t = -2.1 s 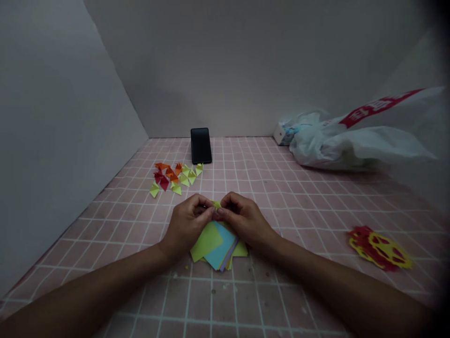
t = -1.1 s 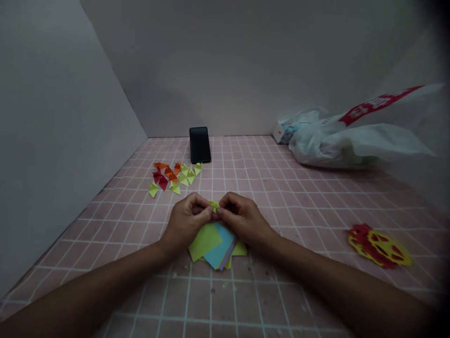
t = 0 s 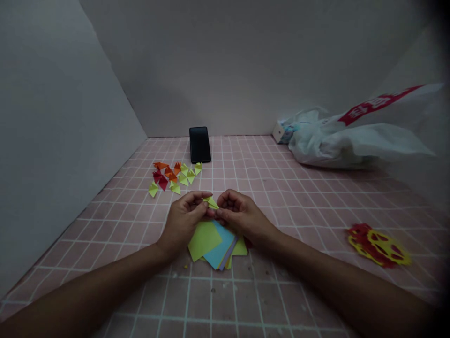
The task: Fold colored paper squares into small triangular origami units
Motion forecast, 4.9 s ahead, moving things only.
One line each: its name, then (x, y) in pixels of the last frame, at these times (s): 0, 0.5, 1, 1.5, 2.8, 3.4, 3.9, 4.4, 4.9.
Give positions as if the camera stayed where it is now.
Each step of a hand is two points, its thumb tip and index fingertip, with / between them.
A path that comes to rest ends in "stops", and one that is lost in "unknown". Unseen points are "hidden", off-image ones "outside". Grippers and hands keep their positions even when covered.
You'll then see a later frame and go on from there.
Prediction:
left hand: (212, 202)/(211, 195) (213, 204)/(209, 195) (218, 210)/(215, 197) (213, 203)/(211, 197) (212, 204)/(212, 206) (213, 208)/(215, 208) stops
right hand: (213, 212)/(221, 208) (216, 212)/(223, 206) (222, 208)/(223, 211) (218, 211)/(216, 217) (222, 205)/(221, 206) (220, 208)/(221, 210) (219, 209)/(220, 212) stops

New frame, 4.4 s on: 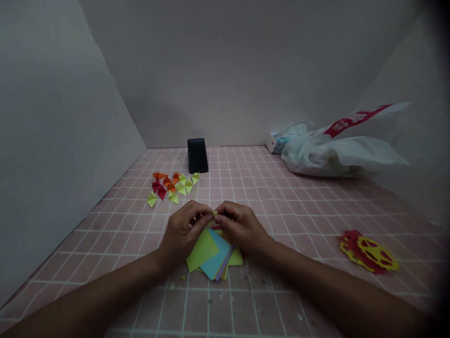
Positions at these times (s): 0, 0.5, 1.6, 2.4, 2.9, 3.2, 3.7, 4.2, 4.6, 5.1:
yellow-green folded paper piece: (215, 214) (215, 216) (212, 224) (212, 215) (210, 221) (210, 226) (213, 216) (217, 224) (215, 218) (216, 222)
left hand: (210, 215)/(211, 216) (209, 217)/(212, 218) (210, 218)/(212, 217) (210, 211)/(207, 220) (213, 215)/(210, 218) (210, 213)/(206, 221) (214, 215)/(208, 221) (219, 221)/(213, 230) (215, 219)/(212, 225) (218, 222)/(214, 229)
right hand: (215, 218)/(215, 223) (216, 217)/(216, 223) (215, 216)/(216, 223) (211, 218)/(218, 227) (212, 222)/(217, 228) (211, 225)/(216, 231) (214, 218)/(220, 225) (216, 213)/(223, 222) (218, 207)/(220, 214) (216, 212)/(220, 222)

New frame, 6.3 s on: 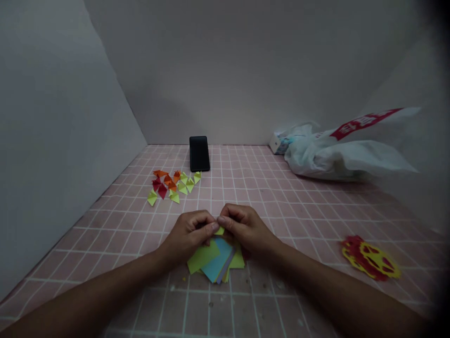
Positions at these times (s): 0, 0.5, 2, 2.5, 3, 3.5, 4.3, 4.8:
yellow-green folded paper piece: (219, 230) (219, 227) (213, 225) (213, 222) (212, 229) (215, 216) (217, 220) (208, 207)
left hand: (220, 226)/(214, 237) (220, 225)/(215, 236) (214, 214)/(209, 222) (217, 217)/(210, 226) (217, 219)/(210, 226) (218, 218)/(211, 226) (217, 220)/(212, 226) (211, 210)/(208, 213)
right hand: (217, 218)/(226, 229) (220, 212)/(227, 229) (214, 222)/(220, 231) (215, 222)/(220, 231) (214, 227)/(220, 235) (218, 217)/(222, 223) (218, 214)/(222, 223) (227, 203)/(228, 214)

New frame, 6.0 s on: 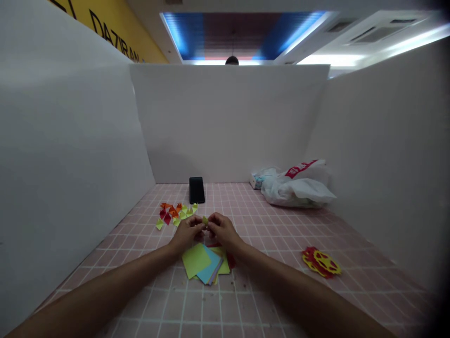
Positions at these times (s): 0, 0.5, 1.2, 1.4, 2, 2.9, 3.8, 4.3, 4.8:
right hand: (207, 224)/(209, 225) (212, 216)/(212, 221) (210, 216)/(209, 221) (211, 219)/(210, 219) (213, 219)/(210, 216) (217, 216)/(213, 219) (210, 221)/(208, 222) stops

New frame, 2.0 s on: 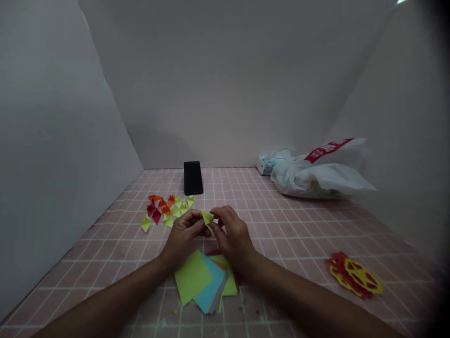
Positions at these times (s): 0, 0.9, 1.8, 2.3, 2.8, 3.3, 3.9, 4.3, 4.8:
right hand: (214, 222)/(210, 218) (219, 218)/(213, 222) (210, 225)/(207, 227) (212, 222)/(208, 225) stops

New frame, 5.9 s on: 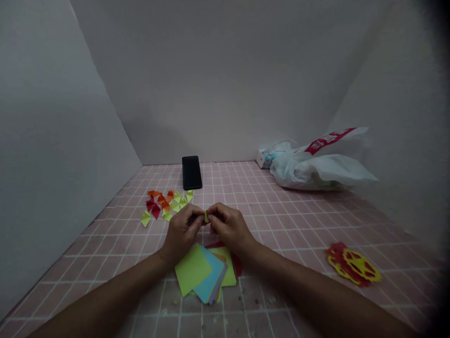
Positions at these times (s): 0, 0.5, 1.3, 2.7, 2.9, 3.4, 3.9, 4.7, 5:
right hand: (211, 217)/(206, 219) (213, 216)/(212, 217) (211, 215)/(213, 216) (209, 210)/(211, 217) (209, 211)/(211, 217) (211, 217)/(217, 220) (212, 217)/(217, 219) (212, 218)/(216, 220) (215, 216)/(219, 218)

